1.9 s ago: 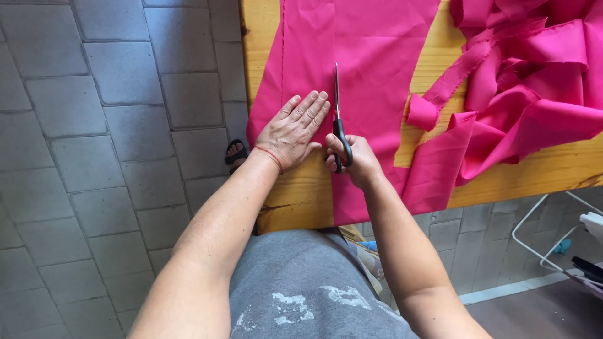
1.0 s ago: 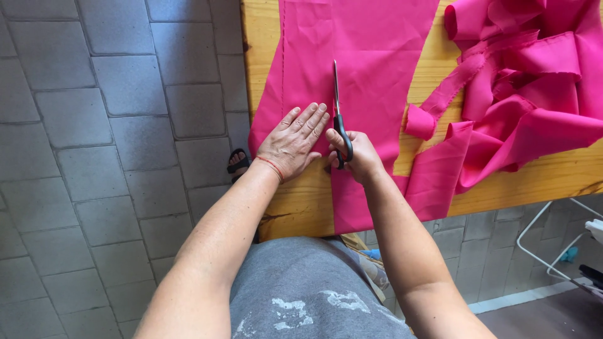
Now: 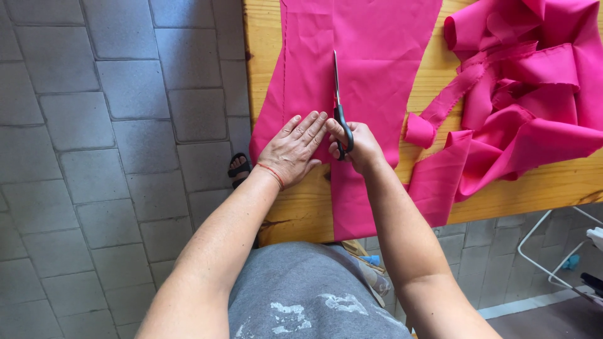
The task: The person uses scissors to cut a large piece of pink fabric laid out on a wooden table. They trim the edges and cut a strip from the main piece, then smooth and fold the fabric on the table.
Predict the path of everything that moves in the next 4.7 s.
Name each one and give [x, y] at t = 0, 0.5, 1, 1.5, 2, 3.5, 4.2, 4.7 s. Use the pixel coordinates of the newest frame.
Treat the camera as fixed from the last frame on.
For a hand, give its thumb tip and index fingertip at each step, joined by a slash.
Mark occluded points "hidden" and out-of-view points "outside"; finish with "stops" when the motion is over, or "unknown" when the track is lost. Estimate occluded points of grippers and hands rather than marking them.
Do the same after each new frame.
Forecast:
black-handled scissors: [338, 108] [338, 100] [338, 91] [338, 83] [338, 74] [337, 48] [338, 34] [338, 23]
right hand: [326, 118]/[328, 139] [325, 108]/[327, 130] [323, 100]/[326, 123] [324, 91]/[327, 115] [325, 82]/[327, 108] [324, 52]/[325, 81] [323, 39]/[326, 70] [324, 27]/[328, 59]

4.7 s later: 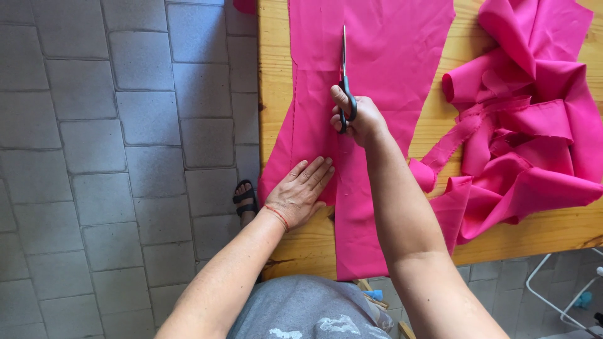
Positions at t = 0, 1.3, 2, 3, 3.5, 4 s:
black-handled scissors: [344, 80] [345, 62] [346, 50] [348, 30] [349, 19] [349, 10]
right hand: [332, 84]/[334, 110] [331, 64]/[332, 91] [331, 50]/[333, 80] [334, 29]/[337, 62] [333, 18]/[337, 52] [334, 9]/[337, 45]

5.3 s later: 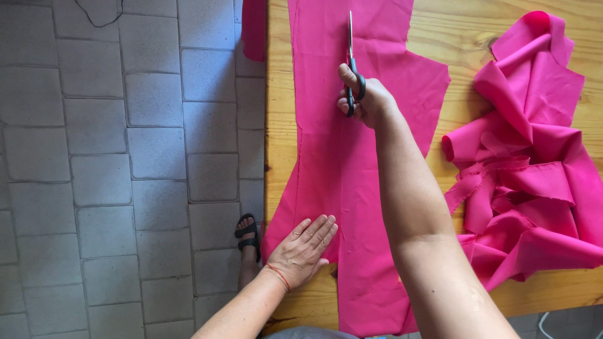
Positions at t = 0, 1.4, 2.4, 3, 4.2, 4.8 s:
black-handled scissors: [352, 65] [350, 39] [350, 23] [350, 15] [500, 184] [497, 208]
right hand: [340, 64]/[342, 92] [337, 38]/[343, 70] [336, 20]/[343, 54] [337, 12]/[345, 47] [466, 203]/[492, 217] [424, 233]/[436, 225]

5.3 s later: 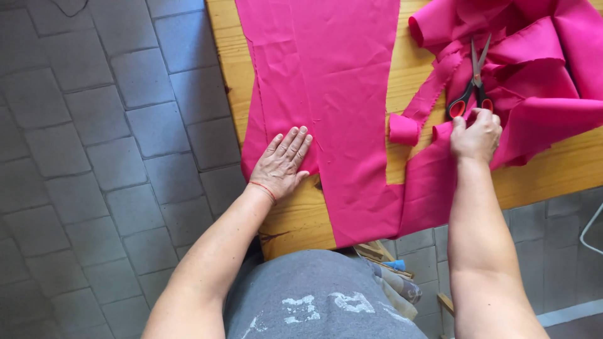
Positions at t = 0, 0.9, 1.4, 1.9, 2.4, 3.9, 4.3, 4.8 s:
black-handled scissors: [476, 83] [478, 83] [477, 138] [344, 232] [327, 164] [326, 163] [330, 160] [333, 167]
left hand: [309, 172]/[311, 137] [312, 171]/[314, 137] [312, 171]/[314, 136] [311, 176]/[313, 135] [313, 174]/[314, 135] [310, 231]/[314, 184] [309, 214]/[314, 184] [287, 162]/[302, 175]
right hand: [458, 118]/[475, 111] [478, 112]/[483, 104] [471, 164]/[461, 150] [338, 260]/[337, 245] [310, 187]/[317, 173] [309, 188]/[318, 176] [315, 186]/[323, 174] [315, 190]/[321, 179]

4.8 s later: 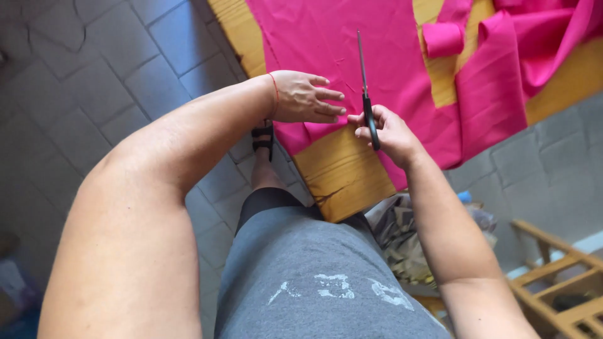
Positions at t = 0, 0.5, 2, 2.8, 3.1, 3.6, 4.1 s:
black-handled scissors: [367, 99] [366, 101] [327, 176] [325, 170] [325, 168] [322, 164] [322, 163]
large pink fabric piece: [339, 47] [315, 35] [310, 16] [304, 10] [305, 10] [304, 8] [305, 5]
left hand: [315, 112]/[335, 122] [304, 113]/[327, 137] [291, 114]/[323, 131] [293, 114]/[323, 131] [293, 115]/[323, 131] [295, 112]/[326, 130] [314, 105]/[332, 127]
right hand: [353, 132]/[356, 120] [351, 136]/[353, 121] [313, 198]/[336, 204] [311, 192]/[338, 198] [311, 189]/[339, 196] [309, 185]/[333, 193] [309, 185]/[334, 193]

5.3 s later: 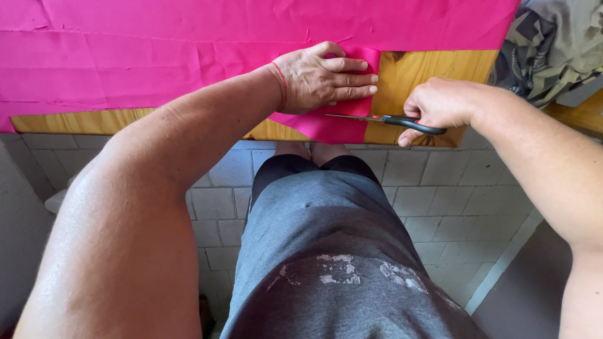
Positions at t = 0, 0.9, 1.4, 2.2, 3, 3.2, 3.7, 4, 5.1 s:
black-handled scissors: [387, 120] [371, 117] [368, 119] [354, 118] [346, 118] [347, 118] [341, 118] [341, 118] [328, 116]
large pink fabric piece: [236, 43] [231, 43] [229, 42] [229, 43] [222, 38] stops
left hand: [339, 92]/[374, 89] [338, 93]/[373, 90] [339, 93]/[376, 89] [338, 96]/[375, 90] [347, 91]/[377, 70] [345, 81]/[374, 67] [350, 77]/[376, 65] [352, 73]/[377, 63] [355, 81]/[377, 66]
right hand: [398, 150]/[428, 128] [384, 149]/[411, 130] [378, 149]/[406, 129] [365, 149]/[396, 125] [358, 148]/[389, 124] [359, 148]/[390, 122] [353, 148]/[387, 122] [353, 147]/[387, 121] [337, 146]/[370, 123]

